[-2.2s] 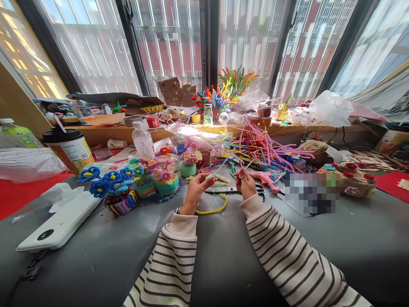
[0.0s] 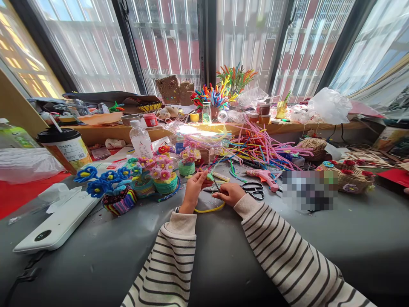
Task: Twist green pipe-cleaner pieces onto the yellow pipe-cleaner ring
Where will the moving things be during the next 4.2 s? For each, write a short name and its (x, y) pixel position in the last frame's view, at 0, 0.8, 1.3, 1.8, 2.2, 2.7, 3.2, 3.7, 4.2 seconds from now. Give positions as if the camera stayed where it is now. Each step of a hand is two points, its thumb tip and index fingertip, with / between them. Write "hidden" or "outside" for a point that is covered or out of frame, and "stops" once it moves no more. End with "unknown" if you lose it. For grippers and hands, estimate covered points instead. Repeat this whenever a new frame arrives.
right hand: (213, 195)/(223, 198) (214, 194)/(223, 198) (213, 193)/(224, 198) (211, 196)/(222, 200) (214, 193)/(222, 198) (215, 191)/(223, 196) (215, 189)/(220, 195) (211, 191)/(216, 196) (215, 186)/(218, 193)

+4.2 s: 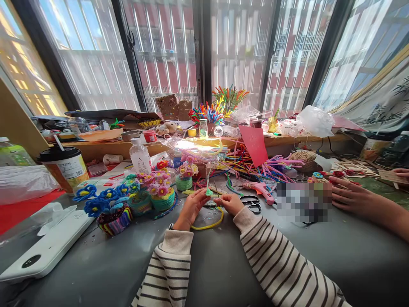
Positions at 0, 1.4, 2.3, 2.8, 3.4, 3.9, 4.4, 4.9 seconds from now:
light green pipe cleaner: (209, 192) (217, 195) (221, 196) (214, 194) (207, 188) stops
thin dark stick: (217, 194) (224, 182) (229, 181) (233, 180) (225, 187) (213, 194) stops
left hand: (206, 191)/(208, 189) (215, 198)/(215, 195) (219, 200)/(219, 200) (213, 195)/(216, 191) (208, 192)/(208, 184) stops
right hand: (213, 200)/(216, 208) (218, 187)/(217, 192) (223, 184)/(223, 189) (228, 181)/(227, 185) (222, 187)/(218, 198) (208, 201)/(210, 210) (207, 201)/(211, 212) (208, 202)/(214, 212)

